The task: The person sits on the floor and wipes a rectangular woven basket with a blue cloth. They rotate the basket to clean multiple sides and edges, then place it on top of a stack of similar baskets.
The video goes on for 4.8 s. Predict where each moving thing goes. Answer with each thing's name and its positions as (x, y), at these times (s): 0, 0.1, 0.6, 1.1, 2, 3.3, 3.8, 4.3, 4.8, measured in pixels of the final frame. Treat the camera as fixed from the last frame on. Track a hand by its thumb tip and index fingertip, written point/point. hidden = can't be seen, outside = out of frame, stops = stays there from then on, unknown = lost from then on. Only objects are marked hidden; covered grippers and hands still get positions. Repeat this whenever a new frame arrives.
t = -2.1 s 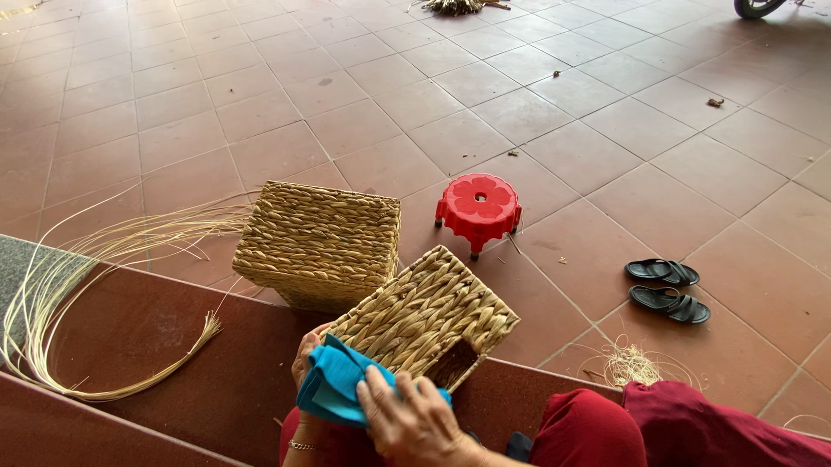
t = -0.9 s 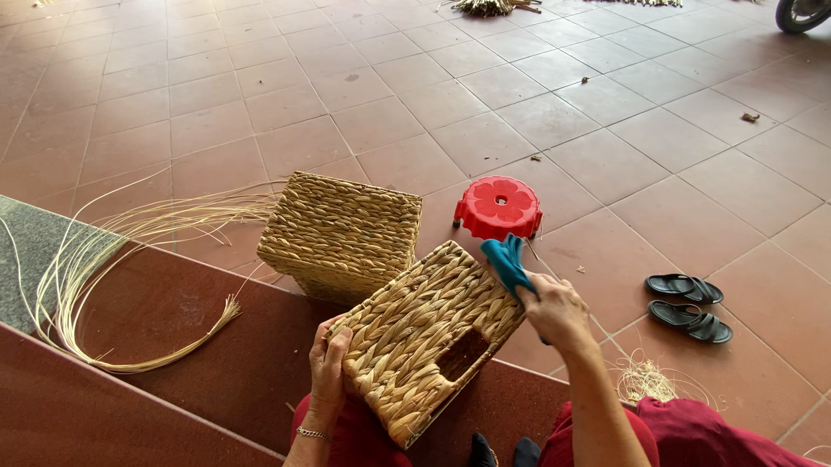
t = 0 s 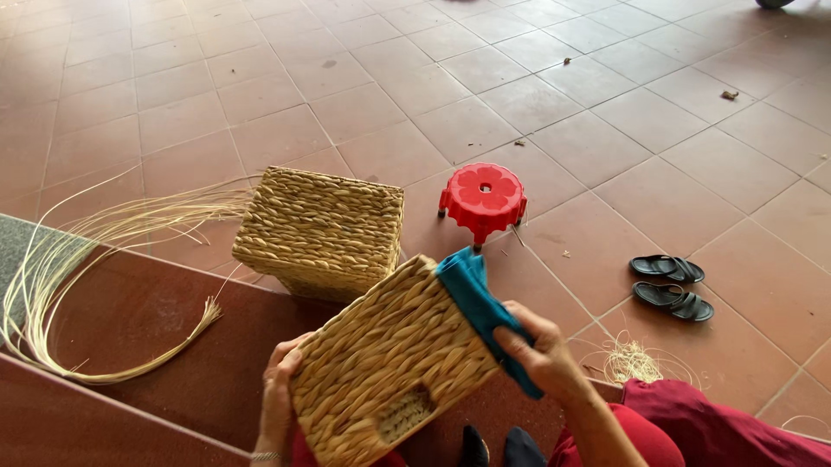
rectangular woven basket: (390, 361) (377, 365) (382, 366) (363, 385) (378, 363) (376, 359) (389, 358) (380, 361) (380, 362)
blue cloth: (480, 309) (460, 321) (429, 320) (472, 314) (422, 296) (462, 290) (375, 316) (490, 298) (368, 308)
left hand: (294, 352)/(311, 346) (284, 349)/(297, 343) (386, 287)/(367, 274) (337, 317)/(332, 299) (346, 305)/(345, 292) (349, 294)/(350, 288) (359, 296)/(360, 292) (355, 296)/(357, 289) (354, 302)/(355, 296)
right hand: (497, 332)/(484, 319) (474, 350)/(462, 332) (446, 355)/(446, 331) (471, 338)/(480, 324) (429, 331)/(432, 310) (461, 312)/(470, 294) (400, 372)/(397, 331) (483, 311)/(489, 308) (394, 357)/(391, 318)

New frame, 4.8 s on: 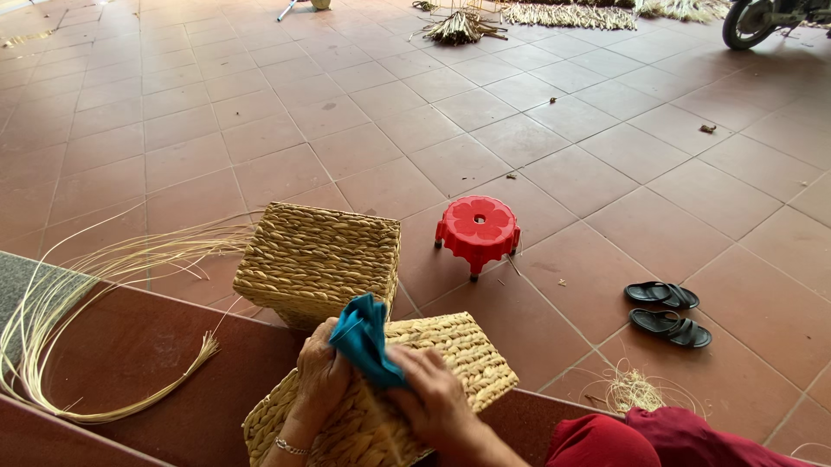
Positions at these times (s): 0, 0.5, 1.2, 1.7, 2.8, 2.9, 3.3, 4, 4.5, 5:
rectangular woven basket: (379, 396) (381, 395) (376, 395) (378, 394) (372, 410) stops
blue cloth: (366, 340) (487, 328) (458, 322) (380, 336) (416, 336) (470, 332) (501, 384) (476, 360) (487, 348) (465, 354)
left hand: (353, 334)/(354, 328) (360, 330)/(356, 318) (351, 325)/(352, 317) (355, 326)/(353, 314) (340, 321)/(342, 313) (339, 322)/(342, 316) (332, 316)/(335, 312) (340, 314)/(342, 309) (339, 318)/(340, 312) (347, 322)/(347, 313)
right hand: (393, 389)/(390, 349) (484, 341)/(484, 343) (464, 343)/(463, 331) (407, 381)/(399, 348) (442, 380)/(444, 352) (482, 355)/(484, 335) (489, 373)/(489, 371) (476, 383)/(484, 352) (484, 368)/(492, 343) (477, 377)/(480, 350)

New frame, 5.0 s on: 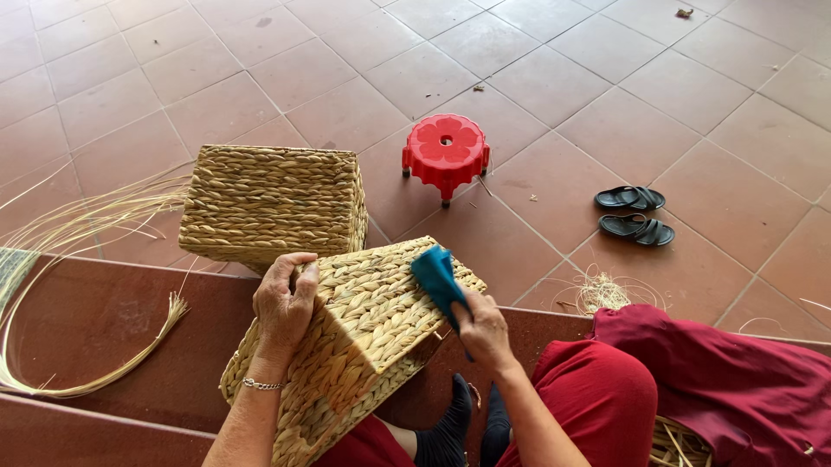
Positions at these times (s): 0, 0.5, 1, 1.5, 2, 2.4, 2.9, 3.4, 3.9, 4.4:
rectangular woven basket: (353, 344) (373, 351) (399, 365) (390, 362) (366, 356) (378, 342) (378, 352) stops
blue cloth: (439, 282) (515, 263) (528, 281) (528, 291) (486, 287) (312, 388) (448, 281) (365, 306) (373, 316) (460, 282)
left hand: (311, 267)/(311, 258) (350, 289)/(353, 276) (388, 345)/(395, 325) (388, 379)/(391, 375) (409, 423)/(407, 421) (368, 405)/(366, 399) (356, 390)/(355, 380) (336, 386)/(332, 373) (364, 416)/(361, 399) (381, 424)/(379, 402)
right hand: (453, 302)/(454, 276) (508, 270)/(521, 254) (527, 280)/(535, 269) (530, 272)/(526, 276) (487, 306)/(490, 293) (365, 413)/(337, 386) (451, 303)/(452, 292) (392, 325)/(380, 313) (391, 353)/(381, 333) (464, 295)/(469, 278)

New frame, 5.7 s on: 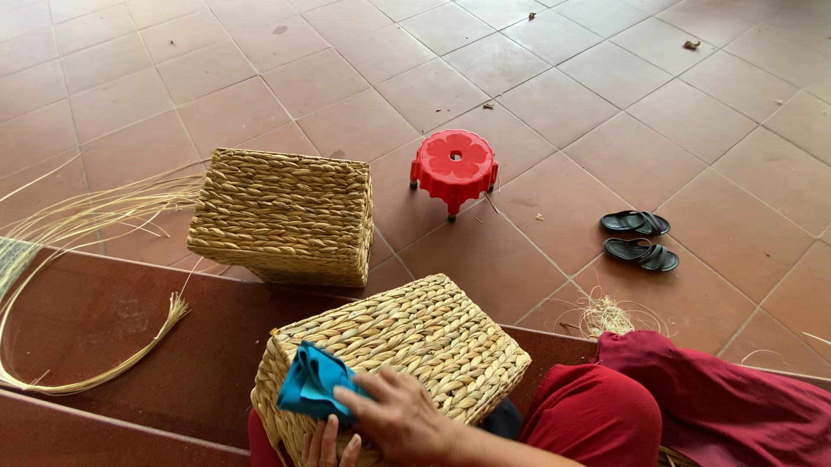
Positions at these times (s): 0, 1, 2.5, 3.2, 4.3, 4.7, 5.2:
rectangular woven basket: (390, 367) (388, 373) (398, 379) (401, 376) (398, 374) (403, 370) (421, 366)
blue cloth: (318, 385) (355, 336) (450, 302) (386, 331) (487, 321) (384, 390) (465, 296)
left hand: (362, 433)/(363, 413) (363, 422)/(364, 407) (283, 330)/(299, 349) (271, 335)/(295, 346) (277, 334)/(293, 324) (275, 357)/(293, 357) (325, 304)/(325, 295)
right hand: (357, 416)/(339, 385) (385, 358)/(368, 337) (460, 311)/(455, 295) (415, 352)/(401, 330) (489, 338)/(495, 318) (423, 427)/(408, 391) (488, 326)/(483, 299)

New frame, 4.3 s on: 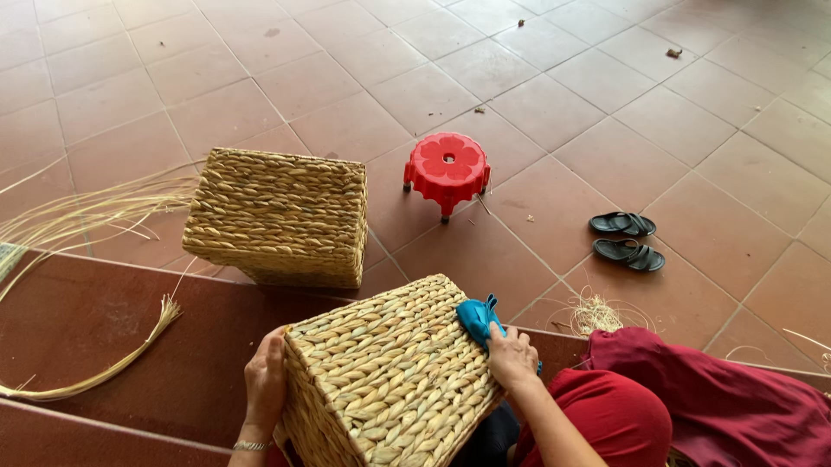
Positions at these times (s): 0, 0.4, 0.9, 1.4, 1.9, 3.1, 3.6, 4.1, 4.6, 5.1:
rectangular woven basket: (393, 374) (398, 370) (417, 365) (472, 305) (486, 312) (462, 289) (461, 308) (461, 306) (461, 317) (454, 286)
blue cloth: (480, 320) (381, 389) (460, 295) (534, 261) (437, 322) (401, 308) (453, 250) (492, 213) (472, 224) (398, 324)
left hand: (272, 335)/(288, 325) (270, 359)/(287, 359) (320, 305)/(320, 296) (427, 341)/(439, 342) (405, 290)/(422, 313) (382, 267)/(397, 276) (392, 284)/(408, 296) (395, 290)/(413, 302) (387, 290)/(403, 305) (372, 279)/(387, 299)
right hand: (483, 338)/(489, 317) (419, 425)/(405, 389) (483, 324)/(478, 298) (542, 290)/(542, 273) (484, 354)/(462, 323) (430, 349)/(414, 316) (479, 297)/(472, 264) (513, 243)/(508, 214) (503, 257)/(492, 228) (436, 358)/(420, 329)

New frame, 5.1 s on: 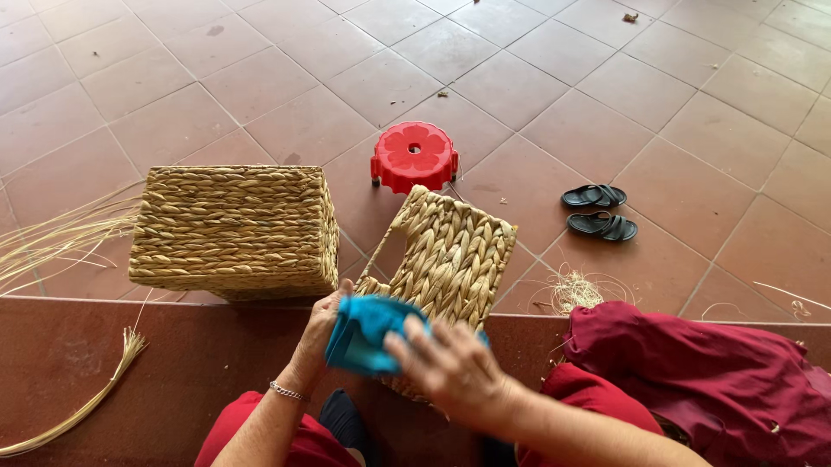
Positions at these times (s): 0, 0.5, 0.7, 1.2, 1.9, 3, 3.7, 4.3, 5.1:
rectangular woven basket: (431, 283) (429, 289) (426, 285) (419, 300) (420, 347) (432, 340) (425, 328) stops
blue cloth: (373, 333) (393, 302) (372, 334) (491, 209) (494, 262) (391, 340) (381, 347) (360, 377) (371, 339)
left hand: (345, 286)/(363, 304) (345, 290)/(365, 304) (342, 286)/(357, 301) (343, 303)/(362, 311) (389, 268)/(394, 283) (340, 347)/(346, 363) (336, 345)/(340, 345) (336, 341)/(337, 356) (332, 336)/(341, 362)
right hand: (416, 363)/(395, 337) (437, 340)/(419, 311) (422, 353)/(398, 329) (502, 222)/(502, 215) (508, 273)/(503, 256) (428, 343)/(398, 326) (420, 351)/(390, 340) (391, 397)/(360, 378) (423, 340)/(385, 325)

